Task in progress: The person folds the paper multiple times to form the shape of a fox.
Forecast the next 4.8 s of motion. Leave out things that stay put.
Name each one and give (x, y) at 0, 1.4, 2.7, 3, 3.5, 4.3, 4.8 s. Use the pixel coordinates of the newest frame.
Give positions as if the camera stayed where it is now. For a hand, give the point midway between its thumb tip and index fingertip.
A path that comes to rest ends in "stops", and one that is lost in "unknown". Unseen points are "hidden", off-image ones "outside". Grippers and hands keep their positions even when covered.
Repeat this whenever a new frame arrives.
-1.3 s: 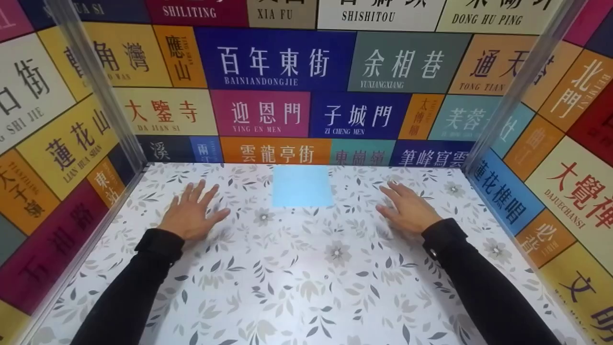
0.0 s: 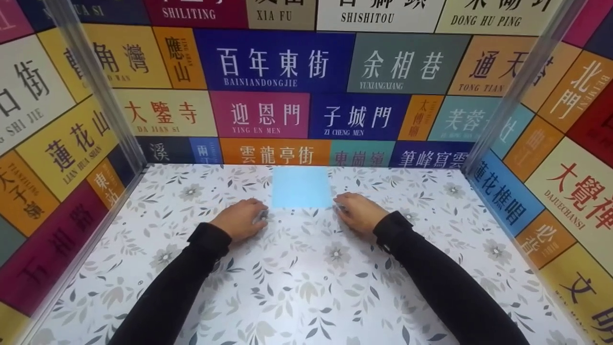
light blue square paper: (302, 187) (304, 198) (306, 207) (307, 213) (308, 222) (307, 234) (308, 238)
left hand: (273, 212) (281, 217) (283, 225) (284, 221) (285, 214) (288, 215) (288, 221)
right hand: (342, 201) (335, 215) (339, 222) (340, 228) (342, 239) (341, 254) (343, 259)

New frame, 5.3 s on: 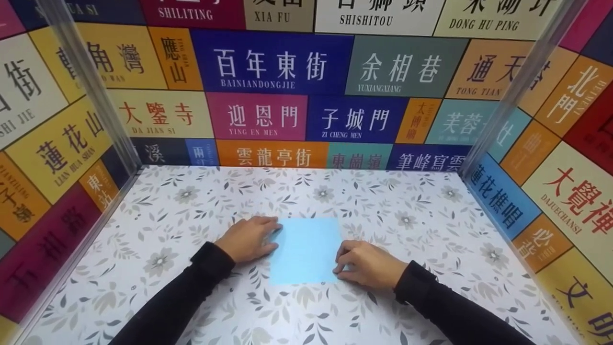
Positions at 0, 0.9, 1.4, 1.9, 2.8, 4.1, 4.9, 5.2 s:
light blue square paper: (306, 249) (306, 256) (306, 258) stops

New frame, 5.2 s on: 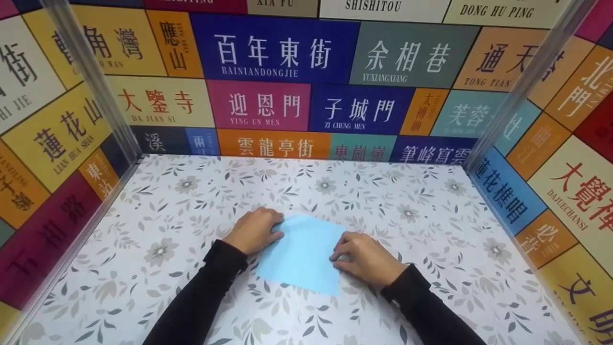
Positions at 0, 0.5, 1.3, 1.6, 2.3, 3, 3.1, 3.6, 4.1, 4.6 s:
light blue square paper: (304, 253) (303, 253) (303, 252) (303, 252) (303, 252) (308, 258) (309, 259) (315, 261) (320, 261) (323, 260)
left hand: (290, 223) (290, 223) (291, 220) (291, 218) (296, 217) (307, 236) (308, 238) (314, 248) (315, 257) (318, 263)

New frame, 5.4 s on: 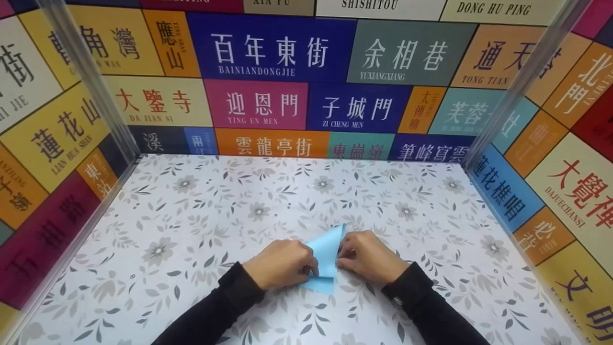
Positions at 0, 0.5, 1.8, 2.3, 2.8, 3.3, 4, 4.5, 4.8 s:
left hand: (318, 271) (317, 271) (321, 278) (321, 280) (322, 282) stops
right hand: (343, 257) (343, 256) (336, 269) (335, 268) (336, 270) stops

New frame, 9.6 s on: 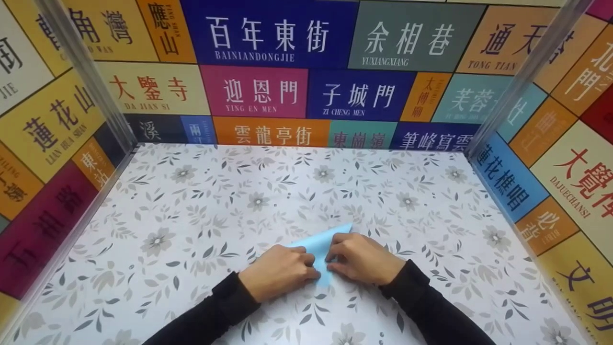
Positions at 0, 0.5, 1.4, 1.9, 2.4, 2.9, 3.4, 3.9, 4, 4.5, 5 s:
right hand: (334, 261) (334, 257) (314, 234) (308, 233) (308, 231) (310, 227) (319, 224) (322, 224) (324, 224) (330, 222) (336, 218)

